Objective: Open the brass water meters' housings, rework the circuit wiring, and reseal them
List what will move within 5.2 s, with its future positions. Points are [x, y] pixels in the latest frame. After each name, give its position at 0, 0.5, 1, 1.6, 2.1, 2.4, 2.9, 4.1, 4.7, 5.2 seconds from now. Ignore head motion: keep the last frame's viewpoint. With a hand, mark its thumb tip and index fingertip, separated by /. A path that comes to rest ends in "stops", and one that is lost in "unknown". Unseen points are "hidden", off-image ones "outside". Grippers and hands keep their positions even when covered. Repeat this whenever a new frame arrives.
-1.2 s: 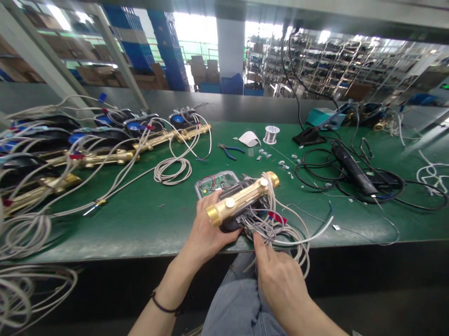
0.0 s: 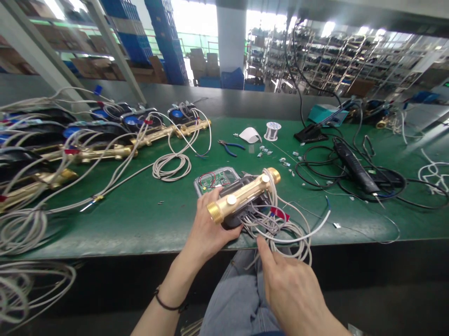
brass water meter with black housing and cables: [243, 199] [242, 198] [242, 198] [243, 197] [242, 195] [243, 197] [253, 182] [246, 180] stops
black tweezers: [255, 235] [254, 234] [246, 238] [253, 227] [255, 222] [251, 235] [268, 202] [253, 214] [259, 203] [259, 201]
left hand: [237, 221]/[233, 196] [238, 221]/[228, 191] [237, 222]/[230, 194] [240, 220]/[231, 195] [240, 218]/[232, 194] [241, 219]/[231, 198] [238, 237]/[236, 217] [253, 200]/[234, 180] [252, 200]/[234, 181] [249, 199]/[235, 179]
right hand: [276, 266]/[259, 239] [275, 260]/[258, 235] [249, 254]/[245, 242] [266, 253]/[259, 245] [270, 240]/[265, 235] [256, 249]/[251, 245] [275, 213]/[272, 216] [271, 223]/[264, 225] [281, 213]/[274, 211] [277, 209]/[273, 208]

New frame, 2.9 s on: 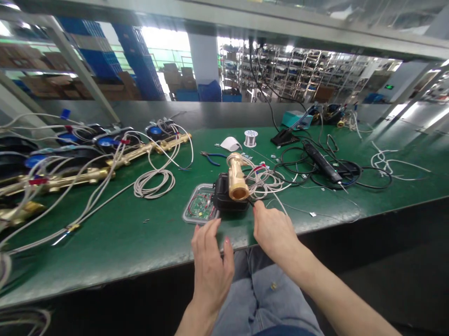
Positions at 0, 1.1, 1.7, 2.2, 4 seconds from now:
brass water meter with black housing and cables: [235, 187] [229, 186] [228, 185] [227, 186] [221, 194]
black tweezers: [253, 203] [244, 213] [248, 201] [248, 199] [243, 216]
left hand: [226, 240]/[222, 221] [238, 204]/[218, 188] [237, 204]/[218, 188] [234, 204]/[219, 187] [218, 226]/[188, 204]
right hand: [258, 212]/[256, 215] [256, 222]/[251, 225] [264, 211]/[258, 210] [260, 208]/[256, 208] [254, 224]/[250, 224]

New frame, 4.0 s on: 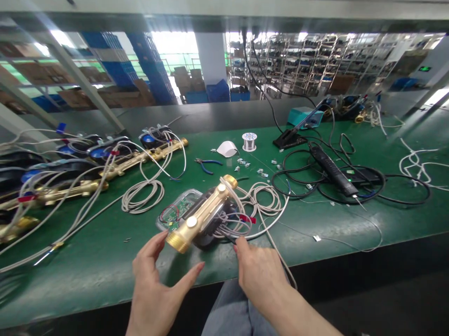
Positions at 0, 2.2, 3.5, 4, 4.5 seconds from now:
brass water meter with black housing and cables: [205, 215] [214, 201] [204, 213] stops
black tweezers: [231, 240] [239, 213] hidden [337, 203] [321, 199]
left hand: [197, 255]/[165, 229] [220, 221]/[226, 214] [86, 220]/[96, 214] [132, 240]/[129, 269] [160, 258]/[150, 291]
right hand: [243, 251]/[239, 250] [249, 226]/[244, 226] unknown

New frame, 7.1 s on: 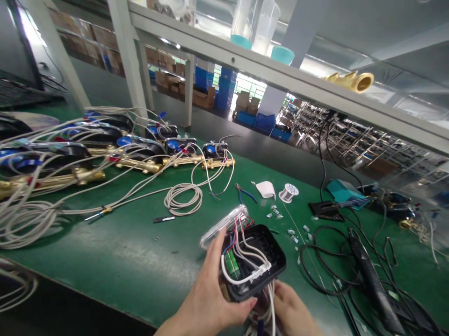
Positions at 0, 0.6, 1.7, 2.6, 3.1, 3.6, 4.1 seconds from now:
brass water meter with black housing and cables: [251, 263] [238, 260] [257, 260] [259, 255] [261, 252] [260, 251] [259, 248]
left hand: [247, 295]/[222, 228] [234, 296]/[225, 226] [268, 292]/[253, 225] [265, 281]/[259, 229] stops

